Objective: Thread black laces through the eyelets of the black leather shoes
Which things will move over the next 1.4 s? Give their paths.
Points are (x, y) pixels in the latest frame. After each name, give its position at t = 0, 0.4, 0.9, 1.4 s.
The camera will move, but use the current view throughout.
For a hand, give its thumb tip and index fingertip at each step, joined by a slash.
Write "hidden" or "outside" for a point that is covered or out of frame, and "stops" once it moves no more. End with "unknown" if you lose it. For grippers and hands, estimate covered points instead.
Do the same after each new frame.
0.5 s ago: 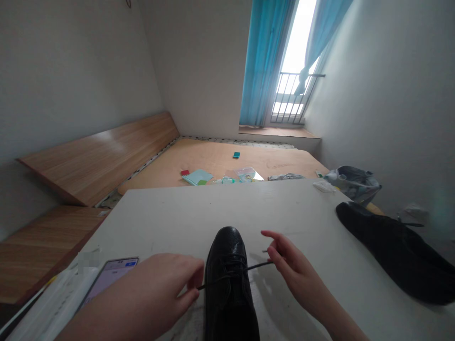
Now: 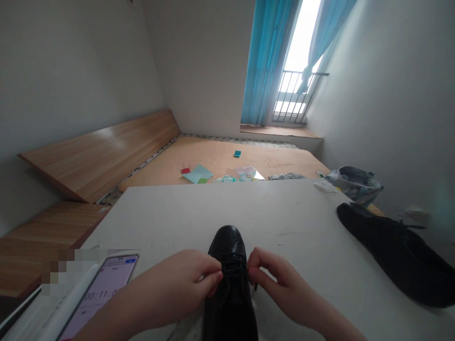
left hand: (218, 274)/(206, 299) (214, 264)/(209, 291) (222, 263)/(233, 276) (230, 284)/(243, 288)
right hand: (247, 267)/(254, 280) (267, 292)/(269, 310) (242, 259)/(239, 279) (232, 286)/(244, 290)

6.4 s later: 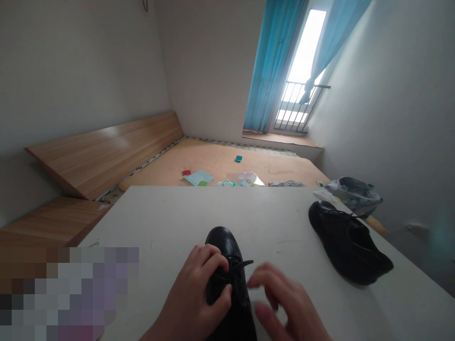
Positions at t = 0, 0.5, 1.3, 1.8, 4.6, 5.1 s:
black leather shoe: (231, 286) (229, 282) (226, 283) (225, 278) (226, 272) (226, 272)
black shoelace: (235, 265) (240, 253) (230, 273) (211, 279) (233, 253) (226, 260)
left hand: (221, 286)/(227, 278) (218, 300)/(228, 276) (209, 289)/(208, 292) (183, 235)/(182, 265) unknown
right hand: (245, 307)/(241, 295) (244, 240)/(245, 251) (243, 276)/(239, 274) (244, 276)/(248, 279) (272, 234)/(282, 258) unknown

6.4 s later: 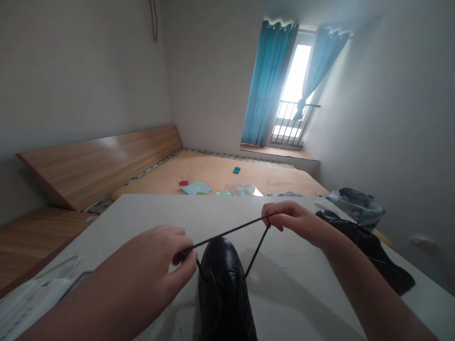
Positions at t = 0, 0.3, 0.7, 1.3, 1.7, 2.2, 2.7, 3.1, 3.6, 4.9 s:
black leather shoe: (225, 294) (225, 294) (225, 294) (225, 303) (229, 313) (235, 305) (233, 311) (225, 308) (224, 292) hidden
black shoelace: (231, 230) (234, 205) (231, 202) (184, 230) (231, 251) (262, 245) (264, 280) stops
left hand: (196, 252)/(185, 276) (193, 225)/(182, 250) (184, 217)/(170, 245) (180, 225)/(182, 239) (222, 261)/(230, 266) outside/(230, 283) (214, 288)/(220, 297) (200, 294)/(228, 300) (190, 327)/(222, 319) (223, 246)/(224, 253)
right hand: (266, 220)/(269, 231) (286, 189)/(301, 206) (274, 207)/(284, 226) (212, 288)/(200, 262) (230, 253)/(222, 268) (250, 241)/(252, 248) (252, 274)/(250, 279) outside (213, 301)/(189, 314) (276, 235)/(246, 220)

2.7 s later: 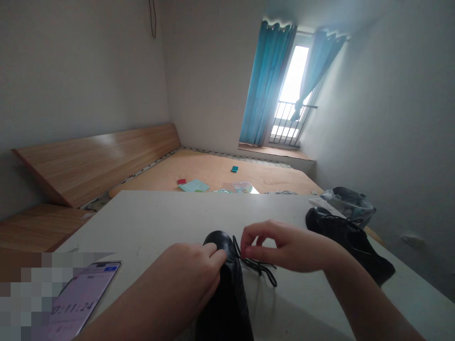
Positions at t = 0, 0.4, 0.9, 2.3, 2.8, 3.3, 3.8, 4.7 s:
black leather shoe: (227, 291) (221, 288) (220, 274) hidden (222, 309) (233, 305) (219, 286) (225, 298)
black insole: hidden hidden hidden (228, 265) (297, 258) (247, 244) (220, 277) (227, 290)
left hand: (211, 271)/(216, 281) (198, 276)/(223, 282) (189, 303)/(218, 298) (219, 228)/(220, 237) (209, 252)/(218, 263) (214, 315)/(239, 290) (201, 320)/(215, 324) (202, 330)/(222, 291)
right hand: (245, 257)/(244, 263) (220, 328)/(223, 331) (210, 287)/(187, 299) (265, 219)/(240, 207) (291, 215)/(285, 200) (257, 215)/(261, 220) (244, 317)/(223, 316) outside/(226, 279)

